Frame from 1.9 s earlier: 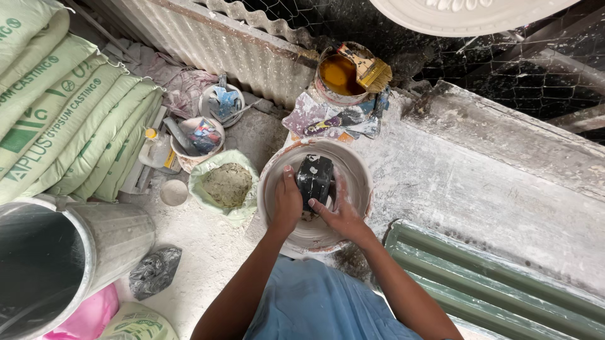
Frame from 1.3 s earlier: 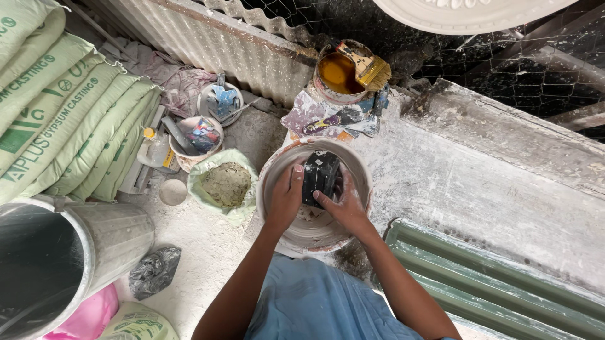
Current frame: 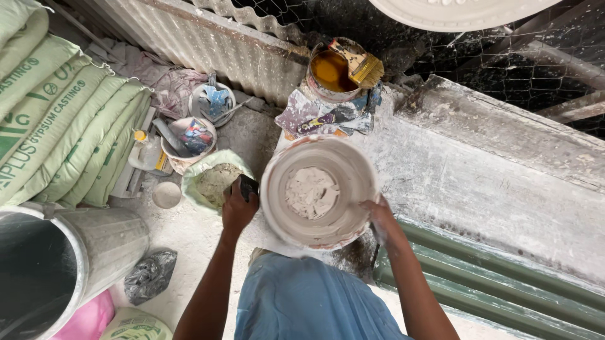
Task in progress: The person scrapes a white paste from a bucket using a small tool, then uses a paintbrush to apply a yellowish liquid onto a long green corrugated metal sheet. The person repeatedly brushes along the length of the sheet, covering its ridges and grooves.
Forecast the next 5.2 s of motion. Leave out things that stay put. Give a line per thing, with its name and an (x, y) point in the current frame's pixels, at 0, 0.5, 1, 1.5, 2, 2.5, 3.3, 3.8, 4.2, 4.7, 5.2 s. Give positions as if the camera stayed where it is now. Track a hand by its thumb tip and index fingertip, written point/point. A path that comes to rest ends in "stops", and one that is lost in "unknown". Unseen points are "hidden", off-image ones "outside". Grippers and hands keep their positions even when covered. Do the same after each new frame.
orange plastic bucket: (320, 193) (435, 177) (425, 201) (318, 205) (306, 200) (302, 198) (307, 196) (304, 204) (297, 203) (302, 201) (310, 201)
small black plastic container: (247, 187) (314, 159) (371, 151) stops
left hand: (249, 184)/(236, 168) (295, 143)/(307, 147) (355, 139)/(359, 147) (269, 149)/(285, 147) (285, 186)/(271, 164) (262, 184)/(258, 168) (259, 192)/(252, 172) (298, 144)/(288, 136) (289, 179)/(291, 158) (281, 176)/(276, 141) (302, 170)/(303, 148)
right hand: (360, 205)/(369, 191) (457, 221)/(472, 203) (455, 235)/(457, 221) (363, 205)/(381, 191) (333, 171)/(347, 153) (346, 152)/(336, 153) (335, 183)/(352, 150) (338, 181)/(340, 158) (337, 166)/(345, 149) (338, 170)/(344, 156) (347, 202)/(360, 185)

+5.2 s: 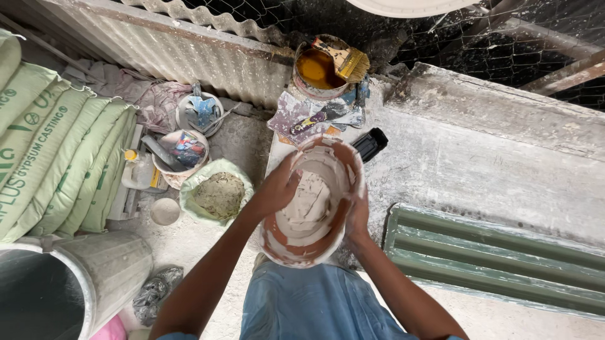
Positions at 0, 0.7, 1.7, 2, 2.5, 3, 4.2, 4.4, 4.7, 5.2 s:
orange plastic bucket: (311, 200) (309, 190) (308, 191) (311, 191) (306, 190) (318, 174) (322, 220) (304, 177) (326, 193) (263, 213)
left hand: (300, 171)/(298, 149) (257, 186)/(259, 180) (287, 163)/(268, 144) (291, 189)/(288, 164) (252, 183)/(256, 172) (277, 191)/(269, 172) (287, 190)/(296, 185) (276, 181)/(277, 176) (283, 193)/(292, 189) (244, 214)/(263, 206)
right hand: (348, 197)/(358, 178) (335, 155)/(342, 147) (340, 177)/(351, 156) (347, 162)/(357, 144) (344, 155)/(347, 144) (350, 189)/(330, 185) (357, 177)/(338, 174) (351, 171)/(333, 167) (357, 183)/(340, 179) (333, 184)/(324, 161)

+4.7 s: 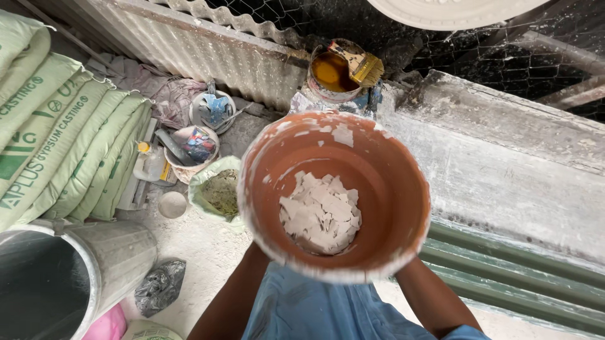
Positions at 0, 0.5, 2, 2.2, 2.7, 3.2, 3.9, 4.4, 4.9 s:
orange plastic bucket: (333, 195) (269, 210) (217, 172) (203, 176) (212, 184) (257, 192) (337, 200) (339, 213) (316, 183)
putty knife with purple handle: (328, 120) (328, 120) (328, 120) (328, 120) (328, 120) (328, 120) (328, 120) (334, 121) (282, 158)
left hand: (290, 192)/(299, 189) (251, 211)/(270, 204) (176, 201)/(136, 184) (238, 188)/(200, 161) (238, 181)/(201, 153) (169, 200)/(207, 183) (287, 161)/(297, 171) (320, 133)/(326, 116) (259, 160)/(275, 149)
right hand: (364, 186)/(348, 182) (341, 186)/(333, 163) (260, 141)/(247, 150) (259, 144)/(239, 146) (264, 146)/(246, 146) (316, 141)/(304, 143) (381, 202)/(384, 184) (385, 191)/(383, 183) (325, 133)/(318, 129)

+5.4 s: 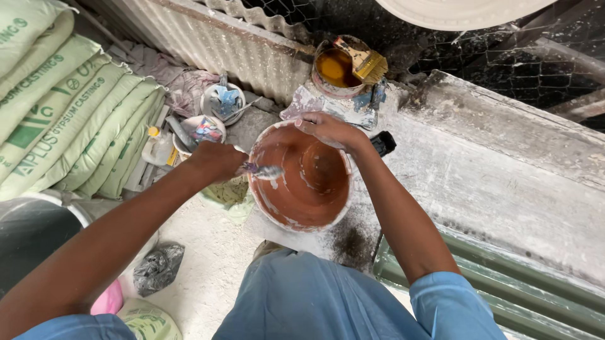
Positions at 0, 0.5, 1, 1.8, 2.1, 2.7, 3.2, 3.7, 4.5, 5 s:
orange plastic bucket: (301, 175) (296, 180) (279, 171) (288, 164) (286, 161) (283, 162) (288, 161) (292, 157) (309, 161) (308, 163)
putty knife with purple handle: (255, 170) (283, 214) (258, 196) (261, 174) (273, 148) (284, 152) (293, 155) (303, 160) (320, 168) (325, 172)
left hand: (236, 154)/(243, 148) (276, 237)/(271, 227) (257, 220)/(250, 205) (252, 183)/(247, 172) (271, 161)/(271, 146) (282, 151)/(278, 151) (294, 163)/(291, 166) (296, 149)/(296, 150) (330, 170)/(327, 180) (336, 176)/(332, 180)
right hand: (287, 122)/(282, 121) (305, 143)/(295, 130) (283, 178)/(260, 156) (293, 139)/(280, 120) (287, 129)/(279, 113) (289, 128)/(290, 116) (292, 128)/(288, 116) (294, 118)/(291, 107) (329, 132)/(324, 115) (336, 136)/(329, 123)

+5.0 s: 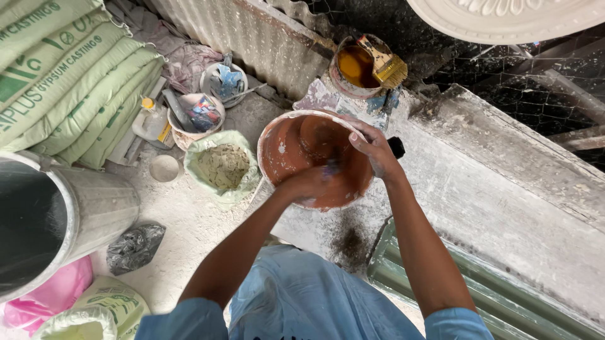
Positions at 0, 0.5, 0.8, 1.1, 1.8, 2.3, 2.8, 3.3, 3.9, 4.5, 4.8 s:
orange plastic bucket: (316, 159) (318, 161) (322, 152) (315, 171) (217, 113) (267, 94) (369, 195) (319, 203) (305, 219) (309, 207) (310, 189)
putty knife with purple handle: (330, 170) (334, 209) (331, 209) (302, 199) (275, 186) (257, 178) (338, 121) (345, 116) stops
wide yellow paintbrush: (386, 64) (386, 64) (386, 64) (386, 64) (386, 64) (386, 64) (386, 64) (380, 67) (358, 61) (362, 30) (324, 43)
left hand: (339, 175)/(333, 178) (328, 237)/(316, 226) (317, 236)/(309, 226) (292, 218)/(287, 207) (230, 155)/(224, 144) (259, 181)/(252, 170) (329, 134)/(334, 118) (370, 61)/(356, 76) (354, 71)/(352, 62) (347, 42)/(344, 30) (292, 50)/(297, 37)
right hand: (349, 136)/(341, 121) (368, 149)/(365, 131) (367, 148)/(370, 131) (349, 184)/(368, 157) (270, 160)/(273, 130) (296, 160)/(330, 127) (407, 226)/(403, 227) (362, 217)/(366, 209) (354, 221)/(360, 207) (353, 212)/(352, 203) (353, 212)/(351, 196)

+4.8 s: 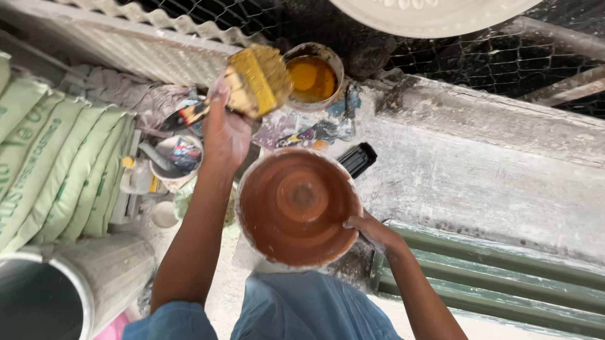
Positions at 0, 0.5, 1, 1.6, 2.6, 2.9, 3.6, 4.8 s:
orange plastic bucket: (299, 208) (285, 193) (279, 191) (285, 190) (275, 191) (287, 192) stops
wide yellow paintbrush: (244, 87) (274, 211) (294, 227) (285, 213) (279, 240) (291, 211) (291, 241) (294, 247)
left hand: (225, 92)/(230, 73) (293, 187)/(289, 176) (304, 213)/(296, 202) (292, 205)/(287, 202) (277, 215)/(277, 206) (289, 210)/(289, 199) (303, 219)/(302, 214) (297, 221)/(294, 219)
right hand: (346, 222)/(344, 203) (324, 222)/(330, 184) (322, 224)/(326, 187) (320, 216)/(326, 173) (319, 220)/(331, 183) (325, 220)/(323, 173) (316, 225)/(334, 190) (320, 226)/(337, 189)

